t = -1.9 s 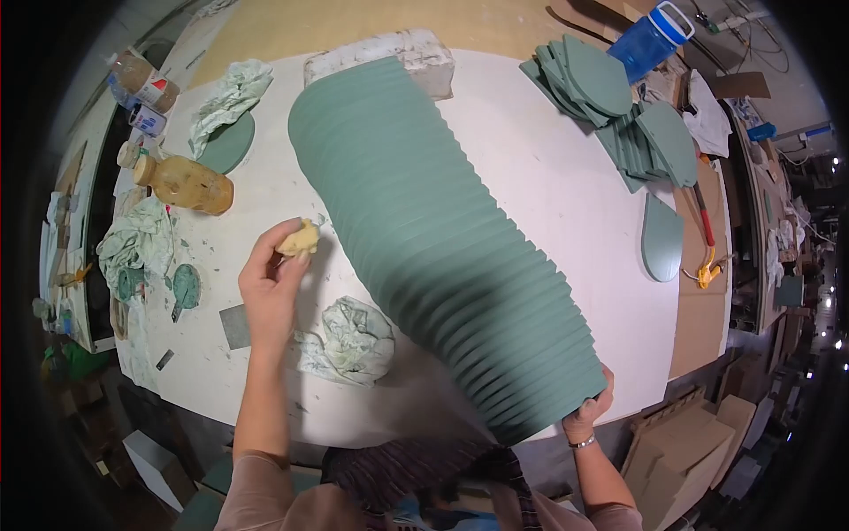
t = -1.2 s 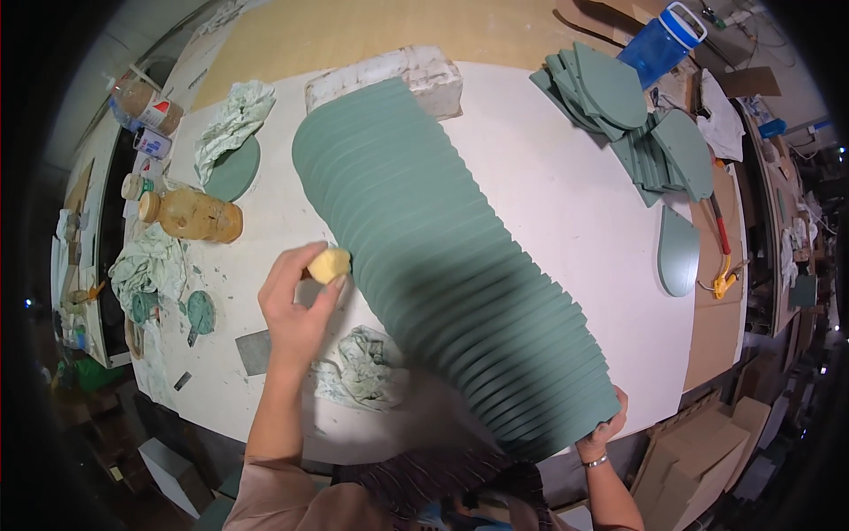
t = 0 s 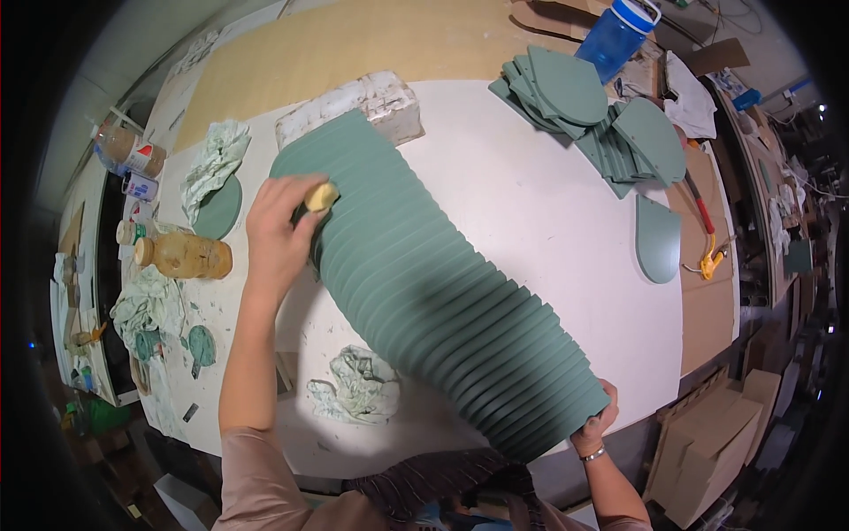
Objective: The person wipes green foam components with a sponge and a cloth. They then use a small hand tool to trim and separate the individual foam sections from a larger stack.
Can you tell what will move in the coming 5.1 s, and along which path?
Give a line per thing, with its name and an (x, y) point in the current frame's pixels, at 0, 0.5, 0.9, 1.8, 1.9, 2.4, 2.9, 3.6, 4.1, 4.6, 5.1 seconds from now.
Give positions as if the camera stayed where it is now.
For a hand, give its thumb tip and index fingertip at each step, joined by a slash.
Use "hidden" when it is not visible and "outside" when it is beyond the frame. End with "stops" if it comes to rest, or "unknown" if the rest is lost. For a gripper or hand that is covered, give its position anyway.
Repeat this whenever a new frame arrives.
small yellow sponge: (320, 196) (358, 158) (366, 202) (437, 207) (425, 229) (442, 252) (418, 270) (460, 247) (465, 263) (423, 294) (469, 287)
left hand: (316, 214)/(320, 180) (347, 175)/(364, 143) (359, 219)/(373, 181) (425, 222)/(450, 187) (412, 243)/(433, 210) (435, 256)/(458, 228) (407, 280)/(433, 253) (446, 253)/(475, 224) (454, 269)/(480, 249) (409, 294)/(439, 277) (456, 288)/(484, 272)

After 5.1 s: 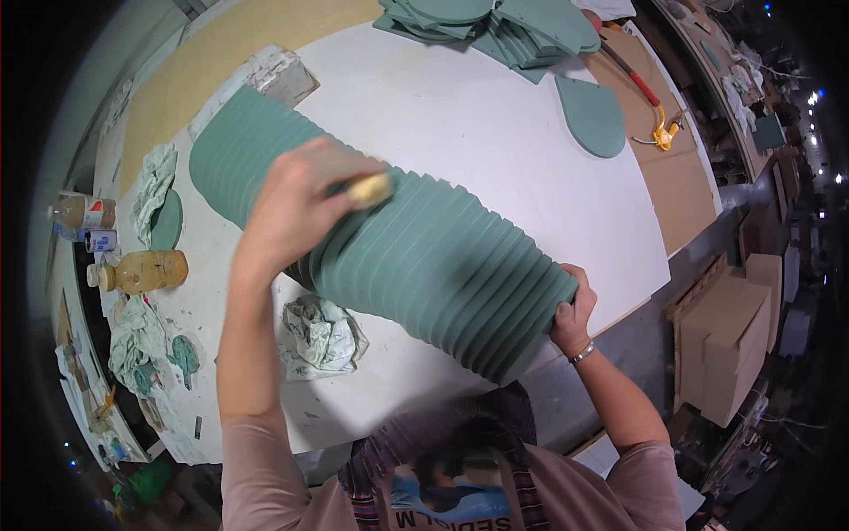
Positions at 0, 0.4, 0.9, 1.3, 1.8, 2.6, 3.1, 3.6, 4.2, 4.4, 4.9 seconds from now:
small yellow sponge: (370, 190) (312, 261) (311, 283) (305, 301) (297, 286) (290, 290) (257, 256) (262, 220) (249, 235) (256, 200) (254, 226)
left hand: (359, 195)/(378, 169) (307, 267)/(321, 241) (304, 301)/(312, 269) (313, 320)/(299, 291) (309, 295)/(288, 277) (300, 284)/(279, 280) (268, 256)/(251, 246) (264, 231)/(255, 208) (256, 241)/(242, 223) (261, 212)/(247, 193) (265, 235)/(248, 217)
right hand: (560, 299)/(558, 267) (562, 299)/(562, 268) (564, 298)/(562, 267) (572, 295)/(568, 265) (576, 293)/(573, 264) (578, 294)/(576, 269) (578, 293)/(577, 268) (576, 295)/(574, 269) stops

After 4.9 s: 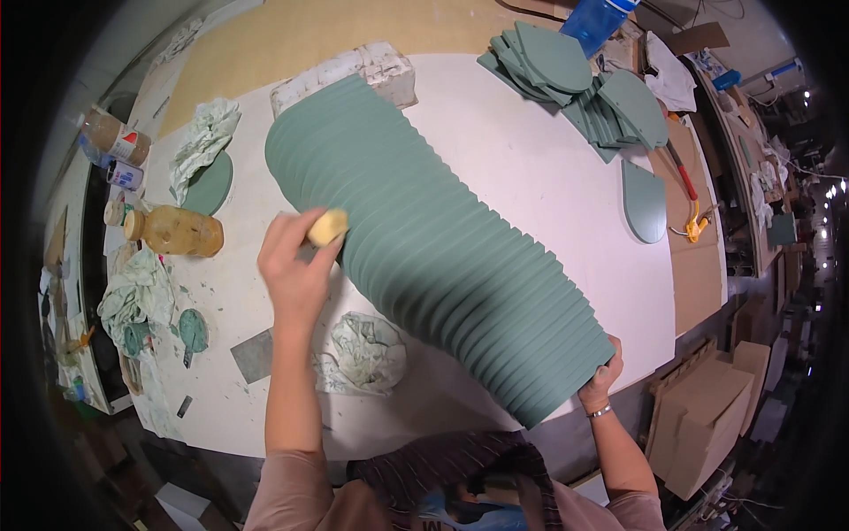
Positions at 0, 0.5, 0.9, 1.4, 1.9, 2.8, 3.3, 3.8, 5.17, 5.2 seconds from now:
small yellow sponge: (328, 227) (335, 276) (307, 254) (277, 160) (271, 158) (261, 186) (277, 121) (261, 157) (280, 208) (282, 206)
left hand: (337, 240)/(325, 216) (346, 285)/(329, 266) (319, 264)/(301, 241) (288, 172)/(270, 150) (283, 168)/(266, 143) (267, 195)/(256, 171) (283, 132)/(274, 109) (268, 166)/(255, 146) (299, 215)/(280, 207) (298, 208)/(278, 200)

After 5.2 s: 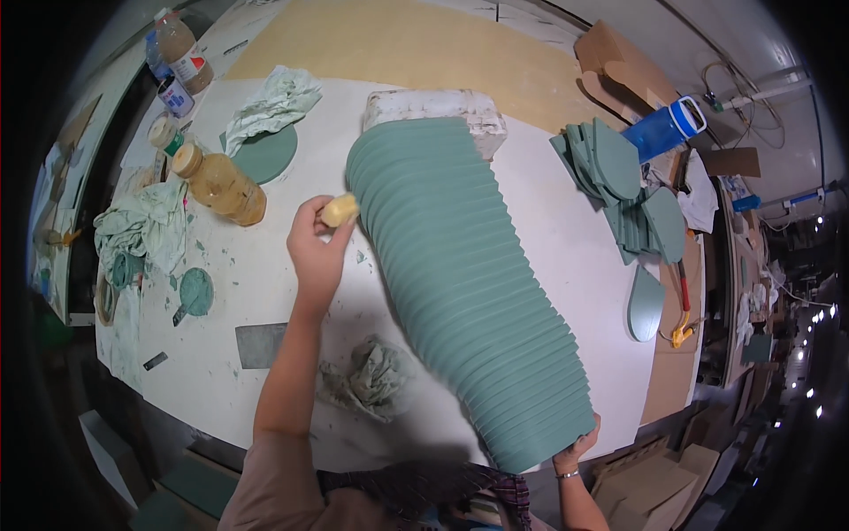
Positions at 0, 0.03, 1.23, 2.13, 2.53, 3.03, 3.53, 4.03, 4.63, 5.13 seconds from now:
small yellow sponge: (338, 210) (342, 209) (368, 238) (367, 286) (380, 315) (267, 293) (227, 305) (195, 315) stops
crumpled green-stained white cloth: (367, 377) (367, 377) (367, 377) (367, 377) (367, 377) (367, 377) (367, 377) (443, 334) (536, 364) (557, 350)
left hand: (355, 225)/(339, 209) (358, 218)/(340, 201) (371, 248)/(366, 225) (372, 287)/(365, 273) (390, 318)/(381, 302) (277, 293)/(268, 276) (227, 324)/(205, 300) (412, 340)/(447, 310) (509, 379)/(545, 356) (545, 365)/(571, 344)
right hand: (584, 436)/(579, 412) (584, 435)/(579, 412) (583, 431)/(581, 413) (586, 432)/(581, 413) (585, 432)/(581, 414) (589, 426)/(581, 409) (585, 422)/(580, 408) (584, 430)/(580, 405) (543, 430)/(557, 384) (541, 442)/(548, 381)

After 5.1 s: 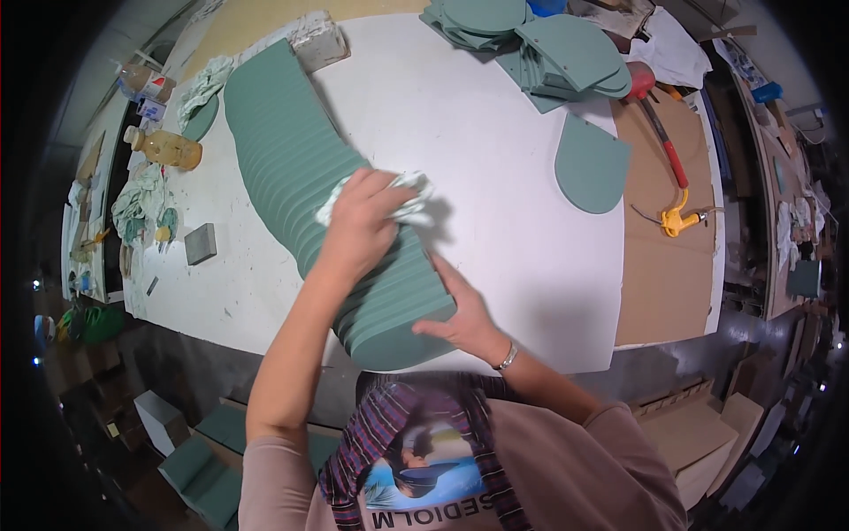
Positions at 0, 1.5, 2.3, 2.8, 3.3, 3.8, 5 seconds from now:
small yellow sponge: (163, 234) (163, 234) (163, 234) (163, 234) (163, 234) (147, 234) (477, 264)
crumpled green-stained white cloth: (391, 199) (266, 266) stops
short stack of green foam pieces: (394, 316) (392, 300) (420, 332) (412, 331) (388, 331) (387, 327) (405, 331)
left hand: (376, 218)/(405, 190) (357, 277)/(334, 248) (398, 323)/(377, 289) (386, 328)/(367, 280) (180, 260)/(176, 255) (156, 232)/(152, 232) (409, 264)/(451, 246)
right hand: (411, 328)/(434, 255) (426, 346)/(423, 245) (452, 364)/(436, 255) (431, 313)/(414, 256) (444, 310)/(430, 261) (441, 310)/(428, 260) (421, 317)/(406, 257)

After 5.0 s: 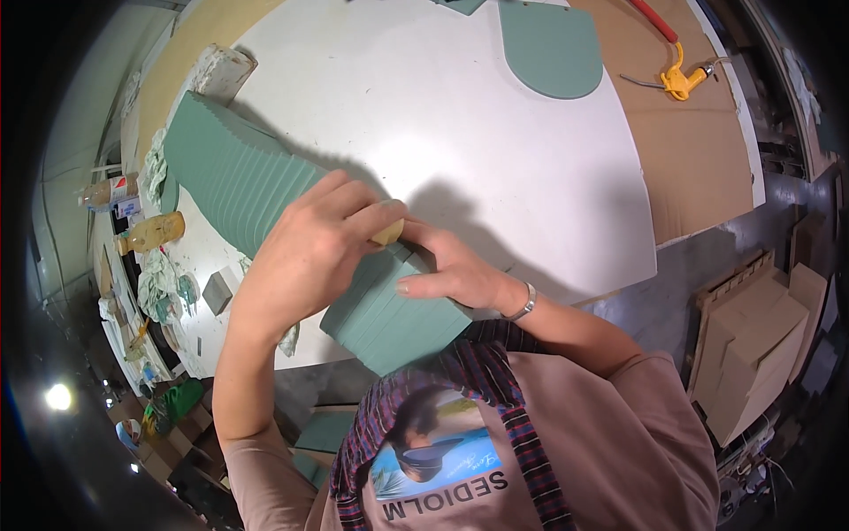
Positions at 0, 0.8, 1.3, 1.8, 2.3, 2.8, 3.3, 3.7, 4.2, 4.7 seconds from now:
small yellow sponge: (387, 231) (372, 227) (371, 223) (347, 211) (371, 223) (364, 238) (348, 214) (361, 223) (364, 226) (304, 211)
left hand: (363, 245)/(393, 209) (355, 239)/(377, 195) (358, 237)/(387, 198) (353, 235)/(353, 187) (368, 241)/(380, 195) (349, 251)/(382, 220) (356, 239)/(356, 193) (368, 242)/(364, 202) (369, 238)/(358, 211) (325, 225)/(315, 204)

